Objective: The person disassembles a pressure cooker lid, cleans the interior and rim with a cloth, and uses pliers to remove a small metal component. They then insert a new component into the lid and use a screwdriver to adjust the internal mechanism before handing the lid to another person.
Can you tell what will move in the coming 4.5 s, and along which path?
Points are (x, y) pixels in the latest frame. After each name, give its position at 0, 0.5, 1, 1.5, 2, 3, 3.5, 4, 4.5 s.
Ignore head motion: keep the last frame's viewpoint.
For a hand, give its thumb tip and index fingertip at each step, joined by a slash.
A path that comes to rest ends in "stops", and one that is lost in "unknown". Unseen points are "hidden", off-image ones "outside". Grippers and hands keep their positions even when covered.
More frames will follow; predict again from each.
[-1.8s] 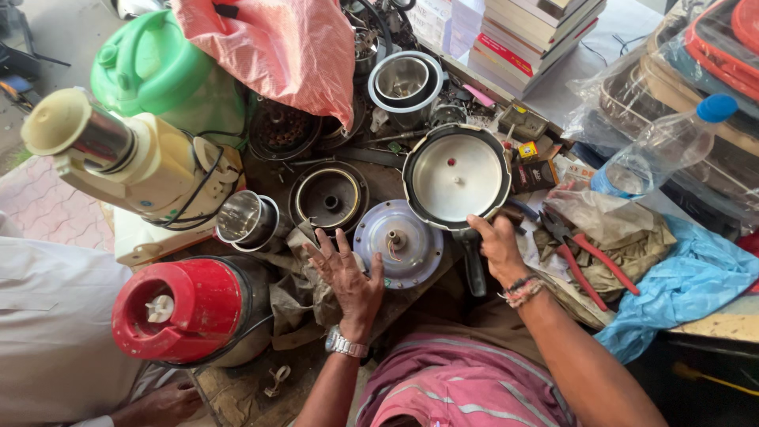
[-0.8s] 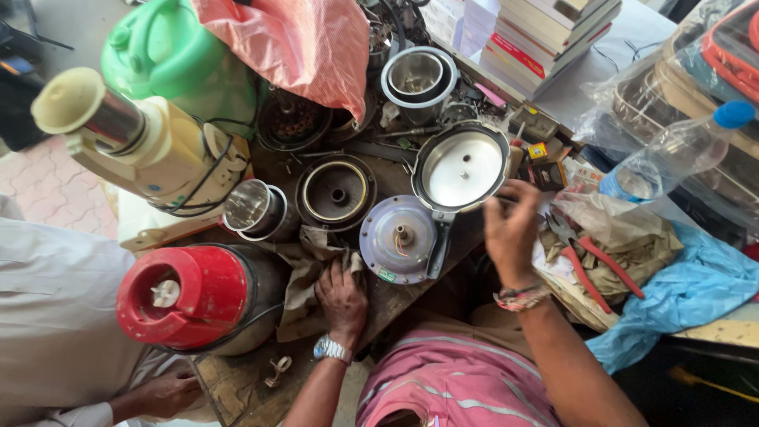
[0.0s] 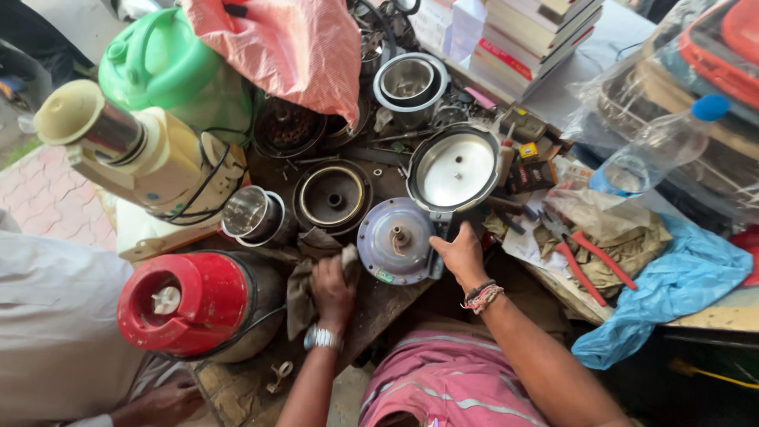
steel pressure cooker lid with black handle: (455, 171) (518, 161) (485, 229) (476, 234) (465, 234) (553, 190) (456, 175) (463, 183) (463, 183)
grey-brown cleaning cloth: (313, 279) (319, 239) (478, 176) (463, 164) (428, 166) (335, 290) (335, 302) stops
left hand: (351, 273)/(341, 261) (322, 245)/(314, 236) (469, 219)/(477, 166) (470, 202)/(453, 162) (432, 151)/(414, 156) (349, 281)/(319, 242) (474, 403)/outside outside outside
right hand: (433, 236)/(461, 224) (517, 234)/(500, 243) (493, 285)/(499, 309) (484, 293)/(491, 322) (482, 298)/(488, 315) (534, 262)/(533, 267) (466, 241)/(495, 208) (494, 263)/(514, 230) outside

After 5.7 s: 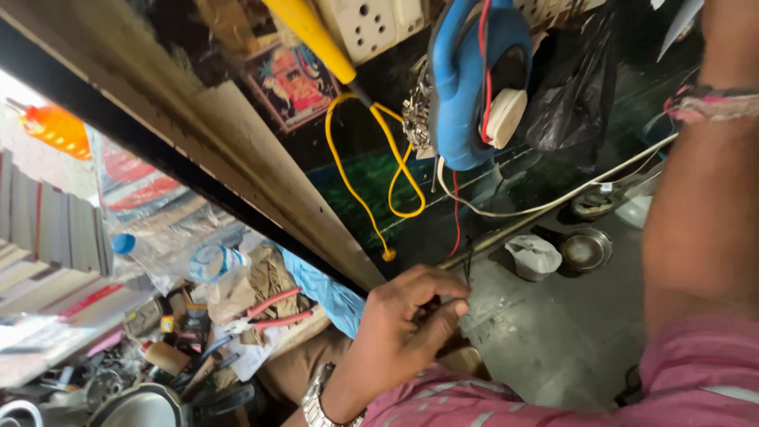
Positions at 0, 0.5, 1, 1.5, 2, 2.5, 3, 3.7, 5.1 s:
strip of red and white packets: hidden hidden outside outside outside (290, 248) (283, 239) stops
single small red and white packet: hidden hidden hidden hidden (304, 400) (288, 395) (277, 392) outside outside
left hand: (460, 311)/(463, 294) (441, 342)/(441, 331) (265, 426)/(281, 401) outside outside (246, 420)/(221, 412) (255, 403)/(263, 398) outside outside

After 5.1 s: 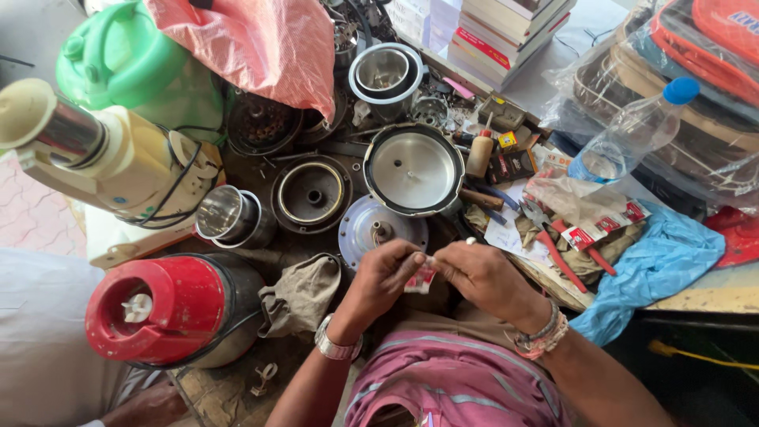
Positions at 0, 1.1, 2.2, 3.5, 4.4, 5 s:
single small red and white packet: (420, 276) (437, 286) hidden hidden hidden hidden
small metal safety valve: hidden hidden (444, 278) (413, 261) (412, 257) (406, 258)
left hand: (423, 259)/(422, 257) (442, 261)/(437, 260) (439, 275)/(446, 284) (408, 257)/(418, 257) (408, 255)/(419, 254) (403, 254)/(415, 253)
right hand: (432, 271)/(439, 264) (451, 258)/(435, 255) (447, 290)/(450, 273) (415, 266)/(418, 254) (418, 267)/(416, 256) (414, 264)/(409, 254)

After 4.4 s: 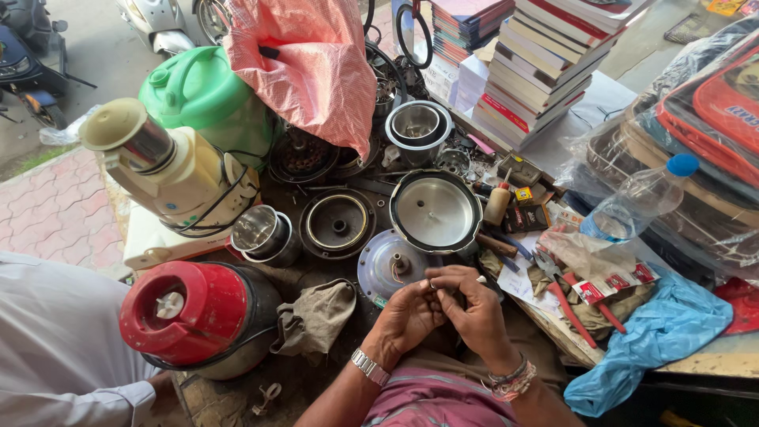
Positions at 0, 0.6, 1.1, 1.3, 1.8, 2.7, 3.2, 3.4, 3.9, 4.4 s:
steel pressure cooker lid with black handle: (435, 212) (435, 212) (435, 212) (435, 212) (435, 212) (435, 212) (436, 212) (443, 218) (432, 241) (448, 259)
small metal safety valve: (429, 285) (423, 286) (420, 275) (422, 275) (419, 267) (409, 265) (372, 247) (375, 229) (409, 229) (424, 245)
left hand: (424, 284)/(435, 285) (419, 283)/(430, 285) (415, 272)/(424, 277) (414, 272)/(428, 275) (416, 268)/(427, 270) (407, 263)/(413, 266) (362, 248)/(371, 250) (366, 228)/(375, 229) (392, 228)/(404, 229) (400, 235)/(410, 235)
right hand: (435, 293)/(434, 282) (431, 290)/(427, 281) (424, 283)/(428, 268) (425, 280)/(422, 265) (430, 274)/(422, 260) (441, 270)/(446, 258) (451, 275)/(458, 270) (461, 291)/(468, 284) (465, 314)/(471, 305) (498, 332)/(501, 321)

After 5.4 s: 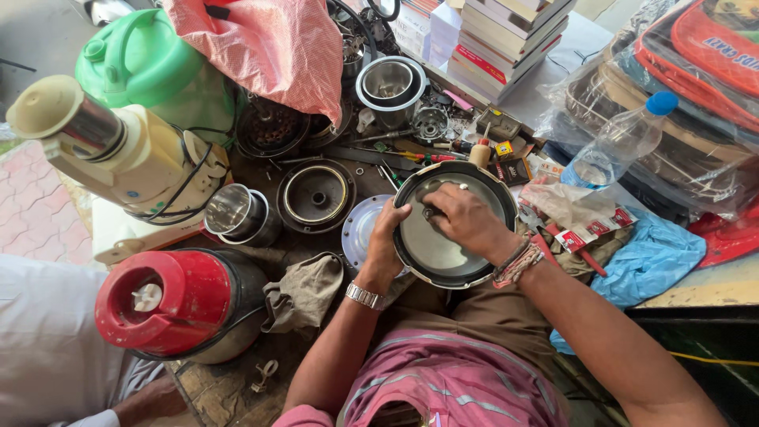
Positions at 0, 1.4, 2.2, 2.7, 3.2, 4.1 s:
steel pressure cooker lid with black handle: (453, 225) (449, 224) (448, 226) (463, 307) stops
left hand: (404, 208)/(413, 196) (398, 208)/(404, 182) (396, 209)/(403, 183) (426, 280)/(434, 270) (432, 279)/(435, 280) (430, 277)/(436, 272)
right hand: (431, 218)/(427, 203) (425, 219)/(427, 205) (424, 223)/(421, 206) (438, 295)/(441, 278) (444, 299)/(441, 287) (437, 296)/(442, 279)

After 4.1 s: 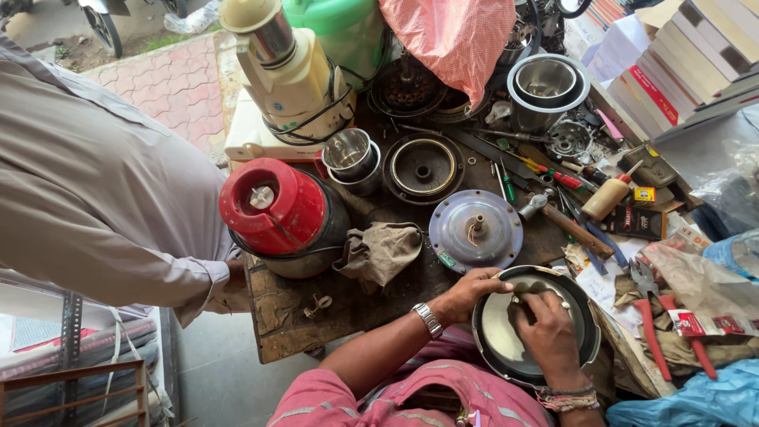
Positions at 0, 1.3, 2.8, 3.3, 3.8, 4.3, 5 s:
steel pressure cooker lid with black handle: (535, 326) (542, 325) (500, 301) (455, 274) (493, 289) (500, 283) (542, 283)
red-handled pliers: (664, 324) (664, 324) (664, 324) (664, 324) (679, 317) (675, 308) (632, 283)
small metal safety valve: hidden hidden (484, 275) (439, 253) (479, 265) (488, 259) (532, 258)
left hand: (508, 287)/(515, 285) (512, 285)/(522, 278) (469, 276)/(480, 261) (426, 250)/(434, 228) (468, 260)/(475, 238) (482, 251)/(488, 233) (547, 236)/(542, 242)
right hand: (511, 307)/(522, 294) (521, 304)/(530, 296) (572, 281)/(581, 280) (580, 249)/(592, 233) (646, 358)/(683, 343) (656, 325)/(671, 324) (609, 310)/(621, 287)

